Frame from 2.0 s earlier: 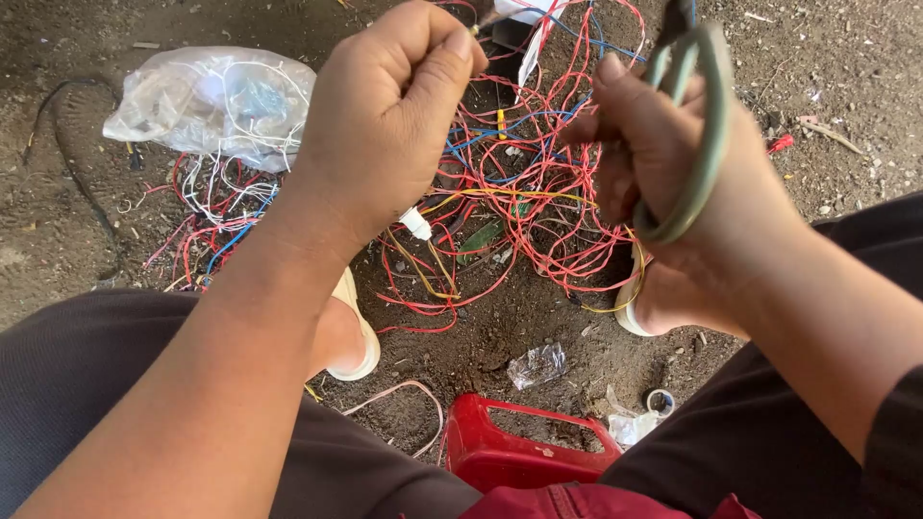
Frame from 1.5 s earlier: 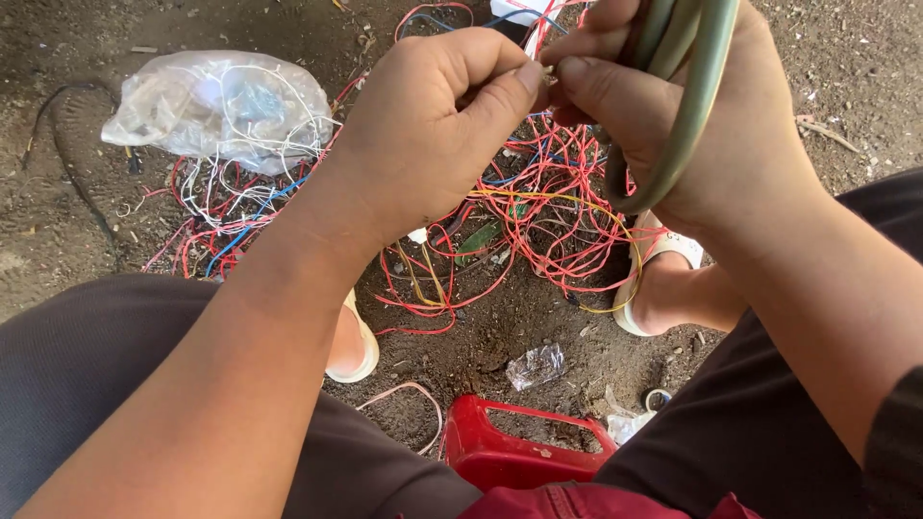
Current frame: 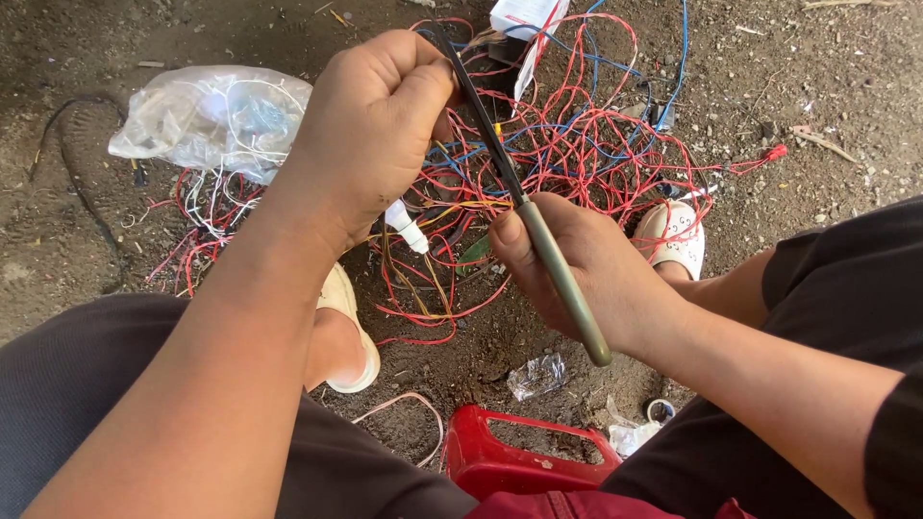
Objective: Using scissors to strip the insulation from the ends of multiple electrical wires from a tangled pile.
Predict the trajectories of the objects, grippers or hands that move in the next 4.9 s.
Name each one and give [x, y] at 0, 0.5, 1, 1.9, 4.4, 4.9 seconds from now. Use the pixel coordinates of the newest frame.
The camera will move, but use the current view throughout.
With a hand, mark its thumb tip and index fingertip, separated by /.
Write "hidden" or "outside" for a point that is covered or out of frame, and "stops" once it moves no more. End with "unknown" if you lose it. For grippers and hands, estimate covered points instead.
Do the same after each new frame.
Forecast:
green-handled scissors: [525, 206] [526, 210] [539, 224] [560, 174] [835, 78] [664, 49]
yellowish wire with white bulb socket: [408, 231] [407, 234] [409, 236] [412, 230] [270, 86] [403, 278]
left hand: [447, 71]/[458, 102] [474, 72]/[425, 121] [483, 72]/[399, 121] [463, 43]/[422, 106] [62, 195]/[73, 155] [529, 129]/[527, 157]
right hand: [492, 225]/[525, 260] [492, 225]/[541, 251] [500, 227]/[546, 259] [524, 179]/[522, 222] outside [546, 99]/[600, 76]

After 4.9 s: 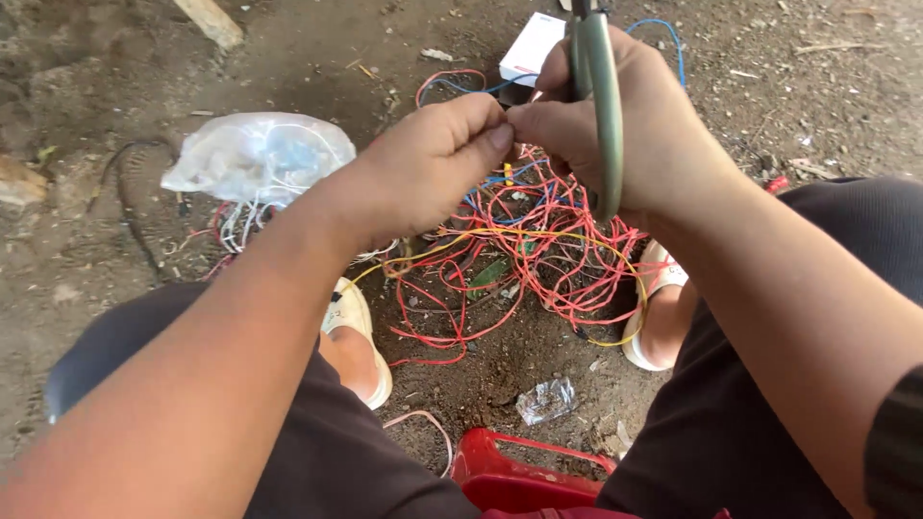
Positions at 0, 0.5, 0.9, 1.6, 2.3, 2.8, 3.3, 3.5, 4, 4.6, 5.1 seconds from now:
green-handled scissors: [597, 72] [654, 63] [717, 84] [728, 86] [534, 194] [525, 183] stops
yellowish wire with white bulb socket: [404, 252] [550, 114] [573, 139] [597, 95] [415, 217] stops
left hand: [502, 134]/[504, 158] [544, 118]/[562, 133] [568, 156]/[576, 181] [563, 113]/[570, 135] [470, 82]/[482, 92] [462, 81]/[464, 92] [466, 85]/[444, 114] [468, 79]/[432, 113] [490, 74]/[439, 117] [495, 81]/[445, 120] [496, 87]/[451, 121]
right hand: [514, 111]/[552, 93] [555, 89]/[585, 87] [587, 107]/[621, 107] [621, 85]/[651, 93] [501, 203]/[527, 243] [488, 196]/[543, 232] [497, 186]/[552, 224] [497, 188]/[557, 220] [496, 196]/[549, 216] stops

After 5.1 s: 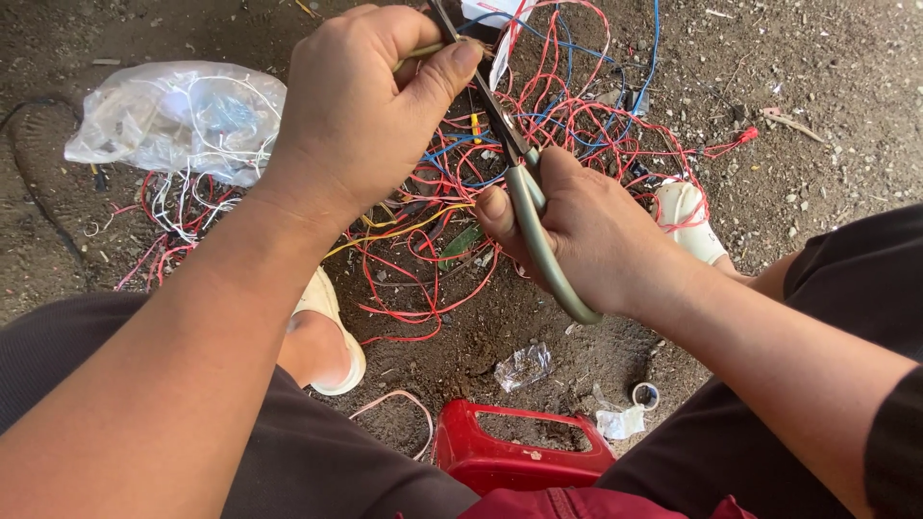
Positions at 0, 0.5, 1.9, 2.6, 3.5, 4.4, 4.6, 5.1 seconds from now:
green-handled scissors: [521, 164] [525, 164] [510, 179] [516, 169] [525, 176] [620, 94] [596, 108] [581, 115]
yellowish wire with white bulb socket: [378, 213] [376, 204] [374, 214] [376, 216] [376, 214] [320, 155] [318, 153] [325, 159]
left hand: [475, 46]/[418, 93] [481, 31]/[449, 68] outside/[403, 48] [474, 29]/[439, 74] [477, 30]/[379, 89] [507, 105]/[491, 145] [499, 117]/[476, 154] [513, 125]/[479, 158]
right hand: [478, 194]/[544, 212] [485, 186]/[547, 210] [474, 198]/[499, 236] [478, 185]/[503, 227] [496, 184]/[524, 220] [528, 113]/[575, 69] [532, 121]/[563, 89] [561, 115]/[563, 90]

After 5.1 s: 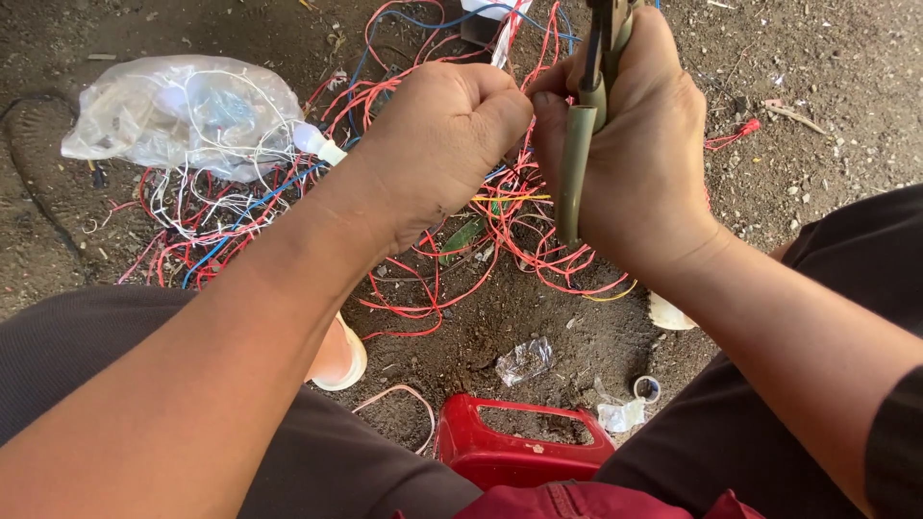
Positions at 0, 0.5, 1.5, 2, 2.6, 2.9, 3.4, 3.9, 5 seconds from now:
green-handled scissors: [588, 104] [688, 69] [693, 70] [638, 99] [668, 93] [647, 114] [559, 135] [559, 125] [702, 85]
yellowish wire with white bulb socket: [329, 150] [295, 138] [323, 151] [297, 144] [331, 155] [463, 29] [389, 18] [401, 15] [491, 36]
left hand: [519, 114]/[486, 148] [491, 94]/[482, 135] [522, 78]/[507, 114] [481, 51]/[466, 94] [537, 92]/[526, 117] [465, 37]/[441, 86] [420, 0]/[378, 64] outside/[394, 53] [480, 49]/[466, 89]
right hand: [568, 104]/[570, 78] [567, 68]/[607, 63] [572, 61]/[587, 71] [552, 62]/[567, 101] [574, 89]/[584, 87] [578, 51]/[562, 111] [508, 202]/[580, 177] [504, 222]/[581, 157] [581, 65]/[602, 105]

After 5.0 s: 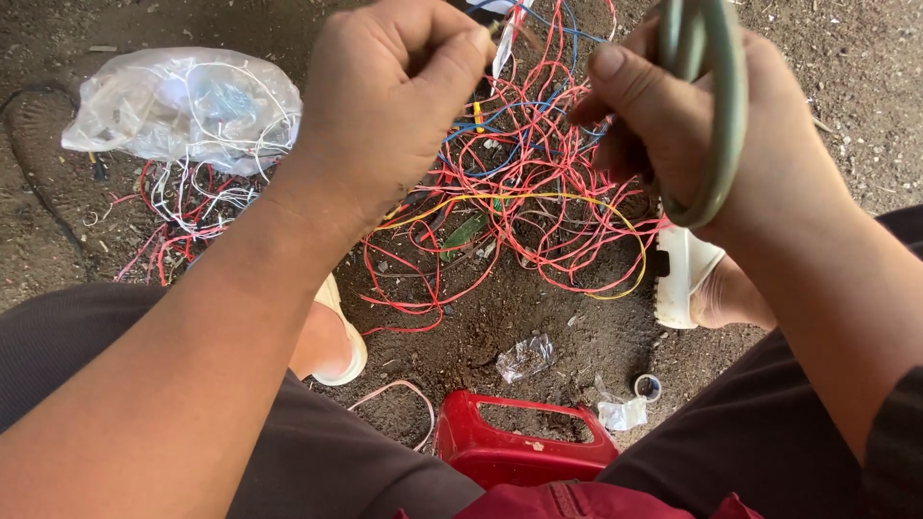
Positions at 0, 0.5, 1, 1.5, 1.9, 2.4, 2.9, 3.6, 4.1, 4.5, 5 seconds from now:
green-handled scissors: [710, 79] [644, 86] [635, 75] [697, 42] [560, 195] [517, 203] [518, 194] [534, 202] [545, 172] [517, 204] [520, 201]
yellowish wire with white bulb socket: [493, 27] [323, 144] [453, 102] [487, 75] [353, 195] [362, 205] [367, 207] [377, 204] [372, 207] [364, 207] [353, 210]
left hand: [482, 41]/[467, 82] [531, 101]/[530, 129] [506, 107]/[494, 120] [482, 80]/[456, 120] [404, 22]/[425, 43] [417, 47]/[411, 85] [428, 59]/[422, 89] [489, 31]/[413, 90] [456, 23]/[402, 71] [407, 9]/[419, 53] [456, 22]/[388, 79]
right hand: [585, 58]/[606, 100] [546, 109]/[607, 80] [553, 119]/[600, 95] [608, 60]/[654, 44] [539, 203]/[507, 229] [486, 217]/[520, 267] [481, 207]/[524, 258] [495, 204]/[529, 252] [505, 178]/[528, 234] [480, 213]/[517, 252] [483, 212]/[528, 253]

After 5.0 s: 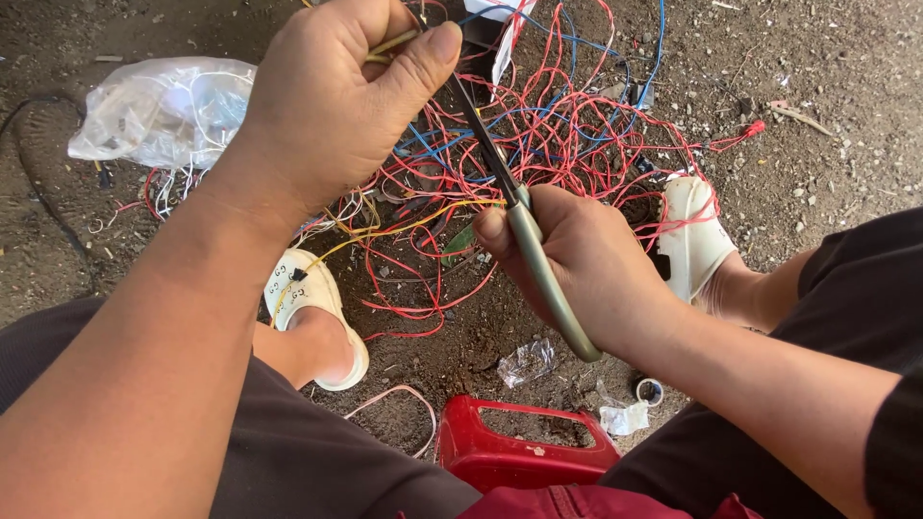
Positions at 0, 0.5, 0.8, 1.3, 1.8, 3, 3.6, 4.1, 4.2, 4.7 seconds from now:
green-handled scissors: [518, 206] [550, 163] [646, 96] [586, 117] [563, 120] [662, 83] [683, 95] [694, 99] [692, 99] [687, 92]
yellowish wire with white bulb socket: [353, 216] [356, 217] [482, 108] [322, 154] [327, 159] [475, 90] [488, 82] [513, 79] [511, 78] [436, 18]
left hand: [453, 34]/[387, 90] [445, 38]/[390, 93] [471, 109]/[476, 150] [499, 133]/[488, 172] [523, 175]/[523, 195] [465, 74]/[477, 66] [476, 60]/[509, 68] [500, 89]/[509, 88] [501, 86]/[509, 90] [441, 22]/[439, 47]
right hand: [481, 217]/[527, 258] [504, 168]/[527, 219] [538, 117]/[580, 105] [523, 137]/[554, 113] [546, 125]/[556, 101] [556, 70]/[575, 67] [574, 30]/[572, 37] [586, 34]/[590, 26] [586, 35]/[588, 24] outside/[584, 58]

